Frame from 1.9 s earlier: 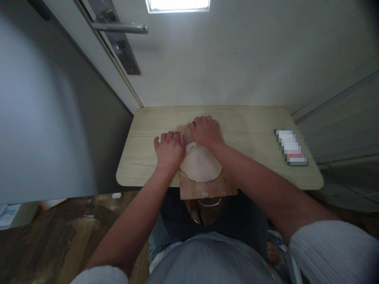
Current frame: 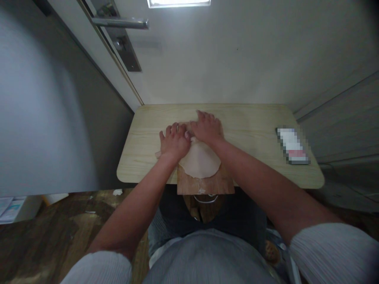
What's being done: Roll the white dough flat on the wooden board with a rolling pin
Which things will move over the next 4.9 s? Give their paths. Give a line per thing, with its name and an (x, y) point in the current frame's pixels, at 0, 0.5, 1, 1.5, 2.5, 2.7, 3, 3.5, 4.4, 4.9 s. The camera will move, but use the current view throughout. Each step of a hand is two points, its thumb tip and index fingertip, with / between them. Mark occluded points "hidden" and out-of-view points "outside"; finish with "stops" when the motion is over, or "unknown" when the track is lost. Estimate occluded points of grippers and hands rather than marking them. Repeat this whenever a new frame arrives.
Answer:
wooden rolling pin: (187, 144) (192, 152) (193, 148) (194, 142) (194, 137) (195, 138) (194, 141) (196, 150) (220, 145) (220, 144)
left hand: (187, 134)/(186, 127) (200, 155)/(197, 143) (200, 153)/(204, 143) (202, 136)/(203, 130) (200, 125)/(201, 119) (200, 128)/(201, 122) (202, 136)/(202, 129) (197, 157)/(196, 143) (199, 142)/(197, 131) (202, 141)/(201, 140)
right hand: (194, 122)/(199, 112) (207, 142)/(208, 131) (213, 147)/(215, 138) (211, 134)/(213, 125) (209, 124)/(209, 117) (210, 127)/(210, 120) (211, 136)/(212, 127) (211, 161)/(214, 149) (225, 164)/(227, 160) (225, 163)/(227, 159)

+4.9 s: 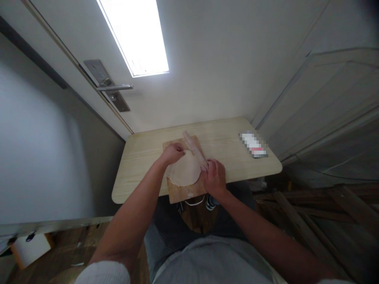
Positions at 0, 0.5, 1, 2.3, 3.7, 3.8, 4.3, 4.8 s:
wooden rolling pin: (197, 153) (196, 153) (196, 155) (176, 165) (174, 167) (173, 166) (172, 162) (171, 160)
left hand: (184, 154)/(184, 153) (179, 155)/(180, 156) (172, 157)/(174, 156) (170, 171)/(170, 163) (164, 163)/(161, 168) (164, 161)/(161, 167) (162, 155)/(159, 164) (160, 152)/(158, 159)
right hand: (203, 167)/(205, 164) (202, 168)/(205, 164) (203, 169)/(204, 165) (189, 150)/(189, 147) (182, 149)/(182, 143) (181, 148)/(182, 142) (178, 141)/(180, 136) (176, 136)/(180, 134)

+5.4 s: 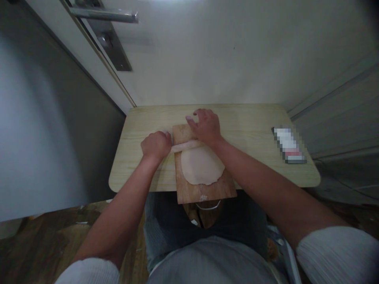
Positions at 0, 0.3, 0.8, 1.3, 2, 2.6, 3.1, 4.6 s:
wooden rolling pin: (180, 147) (181, 147) (182, 151) (185, 158) (188, 176) (216, 177) (221, 179) (224, 172)
left hand: (167, 133)/(162, 140) (168, 134)/(164, 141) (171, 141)/(167, 147) (173, 154)/(169, 156) (176, 185)/(174, 172) (202, 180)/(207, 170) (217, 155)/(214, 144) (215, 148)/(212, 145)
right hand: (188, 118)/(194, 116) (188, 121)/(196, 115) (192, 130)/(200, 120) (194, 145)/(204, 129) (199, 178)/(210, 159) (226, 187)/(228, 177) (228, 189)/(234, 176) (235, 182)/(238, 174)

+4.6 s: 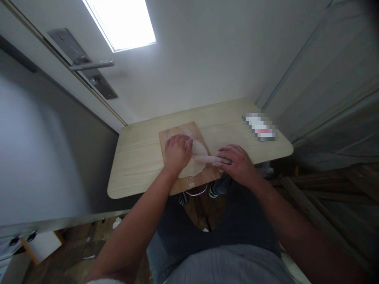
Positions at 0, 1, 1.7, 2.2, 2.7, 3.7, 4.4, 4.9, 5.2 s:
wooden rolling pin: (204, 159) (208, 150) (209, 148) (211, 155) (208, 148) (203, 141) (202, 139) (204, 141) (204, 142)
left hand: (191, 140)/(191, 140) (197, 133)/(194, 134) (195, 134)/(192, 132) (201, 150)/(193, 141) (197, 139)/(193, 134) (190, 124)/(187, 128) (190, 121)/(187, 123) (192, 127)/(189, 127) (193, 128)/(190, 127)
right hand: (214, 165)/(216, 158) (219, 149)/(224, 145) (220, 146)/(224, 140) (222, 156)/(228, 148) (218, 142)/(223, 139) (216, 126)/(217, 130) (214, 124)/(217, 128) (217, 129)/(217, 130) (218, 131)/(217, 131)

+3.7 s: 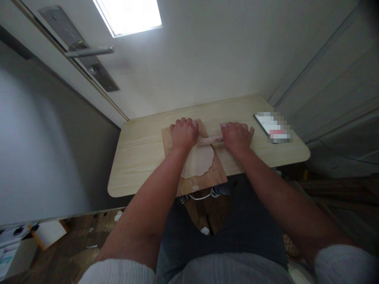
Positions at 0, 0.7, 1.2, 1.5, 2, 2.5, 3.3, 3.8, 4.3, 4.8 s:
wooden rolling pin: (209, 140) (208, 138) (210, 140) (210, 142) (211, 144) (213, 147) (217, 154) (221, 162) (219, 170) (200, 167)
left hand: (196, 122)/(192, 126) (196, 118)/(192, 121) (198, 125)/(195, 125) (199, 127)/(196, 125) (199, 131)/(197, 129) (201, 137)/(199, 130) (206, 150)/(203, 141) (208, 166)/(202, 151) (212, 184)/(207, 166) (189, 180)/(186, 170)
right hand: (224, 125)/(225, 129) (222, 122)/(224, 127) (225, 128)/(224, 129) (226, 130)/(225, 130) (228, 135)/(226, 133) (230, 142)/(228, 136) (234, 157)/(234, 145) (239, 175)/(240, 159) (238, 171)/(238, 159) (218, 161)/(218, 154)

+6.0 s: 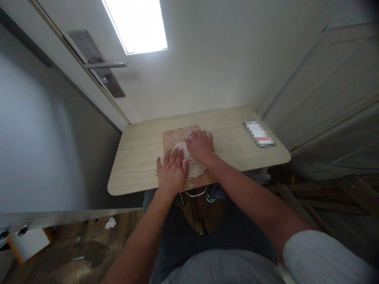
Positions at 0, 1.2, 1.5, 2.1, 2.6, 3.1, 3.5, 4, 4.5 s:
wooden rolling pin: (186, 161) (183, 151) (183, 149) (181, 145) (181, 143) (182, 144) (183, 146) (183, 150) (185, 162)
left hand: (188, 162)/(184, 150) (181, 139)/(180, 136) (179, 136)/(178, 133) (177, 126)/(175, 126) (177, 122)/(176, 122) (178, 127)/(177, 127) (180, 131)/(178, 130) (181, 139)/(180, 133) (189, 160)/(186, 149)
right hand: (187, 138)/(191, 137) (189, 131)/(192, 132) (188, 131)/(191, 133) (186, 126)/(191, 127) (186, 123)/(191, 124) (187, 126)/(192, 123) (187, 130)/(193, 123) (191, 138)/(195, 128) (197, 159)/(199, 147)

